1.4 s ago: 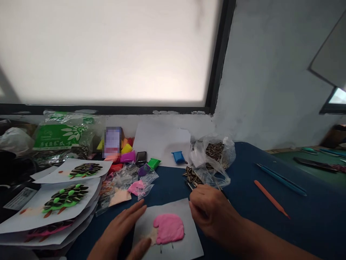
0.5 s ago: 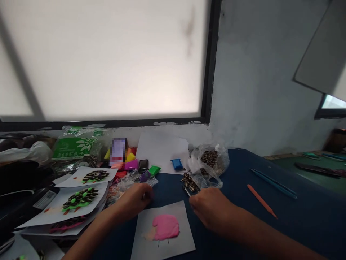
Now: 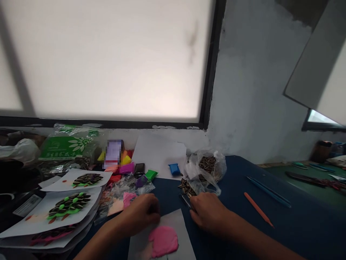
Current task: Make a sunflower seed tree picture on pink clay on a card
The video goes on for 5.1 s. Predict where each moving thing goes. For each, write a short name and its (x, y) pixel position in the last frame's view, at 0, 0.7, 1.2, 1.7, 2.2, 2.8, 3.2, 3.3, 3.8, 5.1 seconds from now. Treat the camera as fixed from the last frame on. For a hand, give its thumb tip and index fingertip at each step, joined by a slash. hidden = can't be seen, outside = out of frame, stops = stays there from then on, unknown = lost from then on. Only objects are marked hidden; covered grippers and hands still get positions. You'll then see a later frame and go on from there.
black pen: (186, 201) (166, 182) (157, 185) (156, 185) (152, 188) stops
pile of loose sunflower seeds: (188, 188) hidden hidden hidden (182, 196) (185, 196) (181, 196) (178, 196) (183, 199) hidden
left hand: (155, 217)/(156, 219) (167, 197)/(166, 185) (152, 199)/(158, 185) (148, 197)/(160, 195) (155, 217)/(163, 221) (156, 220)/(163, 225) (157, 219)/(163, 225) (157, 220)/(163, 226) (159, 222)/(164, 228) (148, 226)/(150, 230)
right hand: (192, 209)/(195, 214) (172, 189)/(172, 194) (176, 180)/(175, 184) (178, 187)/(178, 188) (193, 204)/(183, 192) (188, 203)/(188, 190) (178, 193)/(177, 184) (178, 198)/(175, 189) (182, 200)/(184, 187) (177, 202)/(170, 200)

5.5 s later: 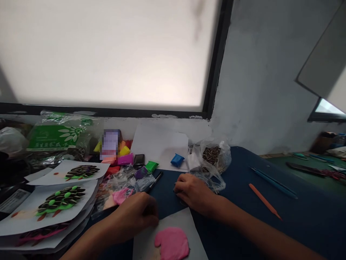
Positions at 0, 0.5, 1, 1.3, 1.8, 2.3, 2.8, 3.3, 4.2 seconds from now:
right hand: (178, 193)/(175, 195) (172, 204)/(169, 209) (172, 216)/(164, 220) (172, 208)/(165, 211) (184, 188)/(179, 192) (184, 195)/(182, 201) (163, 224)/(154, 234) (164, 226)/(160, 237) (164, 227)/(159, 238)

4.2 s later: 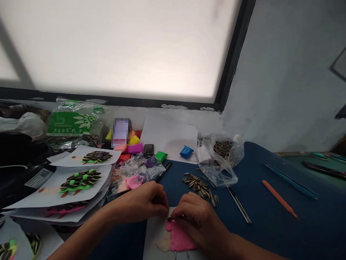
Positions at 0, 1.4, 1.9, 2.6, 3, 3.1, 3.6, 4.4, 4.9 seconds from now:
left hand: (165, 214)/(166, 216) (167, 218)/(167, 220) (165, 220)/(167, 220) (164, 214)/(168, 217) (164, 214)/(169, 217) (164, 214)/(169, 217) (163, 214)/(168, 217) (158, 217)/(166, 214) (158, 220)/(165, 215)
right hand: (176, 215)/(171, 225) (172, 214)/(170, 224) (181, 217)/(170, 222) (188, 174)/(184, 177) (186, 176)/(187, 183) (185, 175)/(186, 182) (179, 194)/(175, 198) (179, 219)/(173, 225) (177, 213)/(173, 223)

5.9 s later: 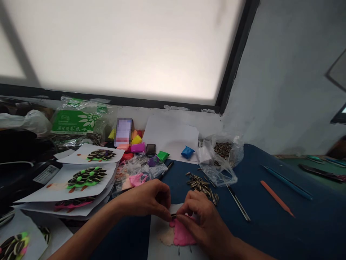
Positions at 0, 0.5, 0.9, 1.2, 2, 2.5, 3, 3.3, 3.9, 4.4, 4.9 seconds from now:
left hand: (173, 222)/(167, 211) (173, 221)/(167, 212) (173, 221)/(168, 212) (171, 221)/(167, 212) (165, 214)/(168, 213) stops
right hand: (179, 214)/(179, 224) (180, 215)/(178, 224) (180, 217)/(178, 226) (183, 215)/(179, 219) (187, 195)/(177, 193) (188, 174)/(186, 177) (187, 191)/(186, 195) (193, 215)/(182, 215) (203, 191)/(198, 194) (191, 185)/(189, 190) (180, 218)/(176, 227)

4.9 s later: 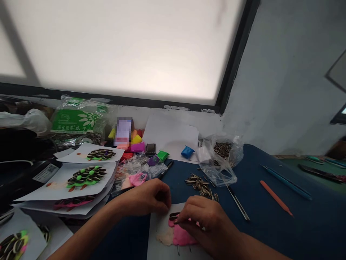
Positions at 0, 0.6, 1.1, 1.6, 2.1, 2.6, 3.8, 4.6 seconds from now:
left hand: (165, 213)/(168, 212) (164, 221)/(167, 212) (176, 227)/(166, 210) (175, 228)/(166, 211) (173, 219)/(167, 209) (173, 221)/(167, 210) (170, 215)/(169, 215) (169, 209)/(168, 209)
right hand: (180, 217)/(175, 226) (178, 218)/(174, 226) (178, 219)/(176, 227) (179, 218)/(178, 227) (179, 220)/(176, 227) (182, 217)/(170, 220) (182, 209)/(171, 212) (190, 183)/(188, 184)

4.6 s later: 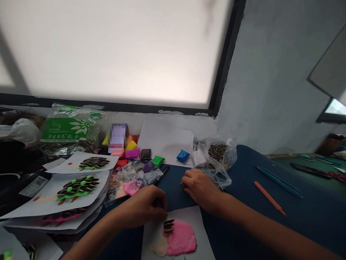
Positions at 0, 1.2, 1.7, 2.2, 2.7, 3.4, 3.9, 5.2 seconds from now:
striped sunflower seed: hidden (182, 211) (181, 208) (177, 213) (175, 217) (174, 221) (174, 222) (177, 217)
right hand: (186, 187)/(183, 189) (185, 210)/(182, 216) (186, 205)/(182, 213) (182, 214)/(175, 219) (180, 216)/(172, 221) (179, 218)/(176, 227) (180, 219)/(177, 226) (191, 189)/(187, 194)

